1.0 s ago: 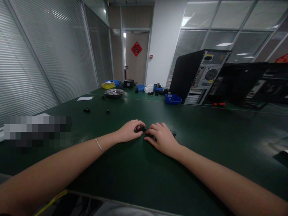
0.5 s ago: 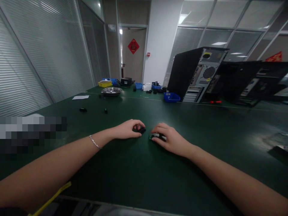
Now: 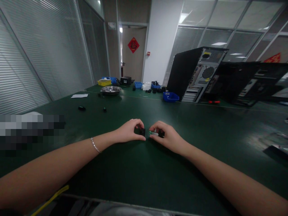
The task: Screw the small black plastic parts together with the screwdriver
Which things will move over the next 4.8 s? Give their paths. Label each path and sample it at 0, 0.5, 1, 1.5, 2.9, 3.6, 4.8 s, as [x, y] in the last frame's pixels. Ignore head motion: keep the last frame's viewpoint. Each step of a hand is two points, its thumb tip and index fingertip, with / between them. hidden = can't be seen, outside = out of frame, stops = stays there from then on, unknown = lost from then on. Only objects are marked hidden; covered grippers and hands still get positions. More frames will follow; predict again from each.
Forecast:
small black plastic shell: [140, 131] [143, 135] [143, 135] [145, 137] [145, 141] hidden [98, 111]
small black plastic shell: [104, 109] [104, 109] [104, 109] [104, 109] [104, 109] [104, 109] [147, 134]
small black-handled screwdriver: [173, 133] [173, 133] [173, 133] [173, 133] [165, 131] [163, 131] [163, 134]
left hand: [146, 141]/[145, 130] [152, 145]/[148, 134] [152, 146]/[149, 134] [148, 146]/[148, 133] [151, 148]/[150, 142] [99, 107]/[101, 103] [147, 137]/[152, 131]
right hand: [151, 137]/[150, 132] [150, 138]/[148, 134] [148, 137]/[148, 134] [148, 138]/[149, 136] [158, 130]/[156, 126] [159, 132]/[155, 130] [157, 134]/[153, 134]

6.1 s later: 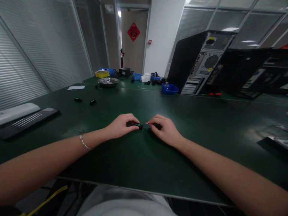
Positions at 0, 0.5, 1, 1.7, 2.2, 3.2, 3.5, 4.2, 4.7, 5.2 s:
left hand: [140, 128]/[141, 125] [139, 128]/[141, 126] [140, 130]/[142, 125] [141, 130]/[141, 127] [141, 131]/[142, 128] [134, 130]/[145, 124] [138, 132]/[142, 129] stops
right hand: [152, 125]/[147, 125] [153, 124]/[148, 123] [149, 127]/[147, 128] [150, 128]/[147, 129] [148, 129]/[145, 129] [152, 125]/[150, 126] [152, 125]/[150, 126] [152, 130]/[149, 130] [151, 129]/[149, 130] [149, 125]/[147, 126]

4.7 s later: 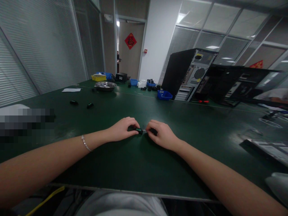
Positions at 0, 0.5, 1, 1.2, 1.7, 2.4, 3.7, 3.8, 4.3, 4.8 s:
tiny green circuit board: hidden hidden [140, 129] [139, 129] [136, 130] [136, 138] [146, 125] [145, 126] [141, 127] [141, 131]
left hand: [139, 133]/[140, 130] [139, 134]/[138, 130] [139, 134]/[141, 125] [139, 134]/[141, 126] [139, 135]/[142, 124] [135, 129]/[137, 126] [138, 140]/[137, 129] [139, 139]/[136, 129] [142, 140]/[142, 128] [142, 141]/[143, 128]
right hand: [150, 132]/[148, 133] [148, 128]/[146, 129] [152, 130]/[149, 130] [151, 133]/[149, 133] [151, 129]/[148, 129] [144, 134]/[141, 133] [145, 127]/[144, 123] [145, 128]/[145, 124] [142, 132]/[142, 126] [140, 136]/[140, 130]

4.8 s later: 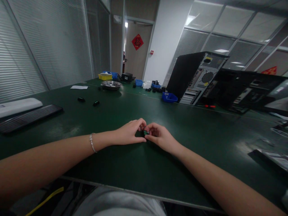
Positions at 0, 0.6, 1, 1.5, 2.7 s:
small black plastic shell: [143, 134] [144, 133] [141, 132] [121, 111] [103, 101]
small black-handled screwdriver: [153, 132] [153, 132] [153, 132] [153, 132] [160, 130]
left hand: [146, 142]/[148, 130] [146, 142]/[148, 129] [144, 138]/[143, 132] [128, 116]/[126, 113] [100, 104]/[103, 101]
right hand: [145, 137]/[145, 131] [146, 138]/[144, 130] [152, 131]/[148, 130] [158, 127]/[155, 126] [156, 133]/[152, 130]

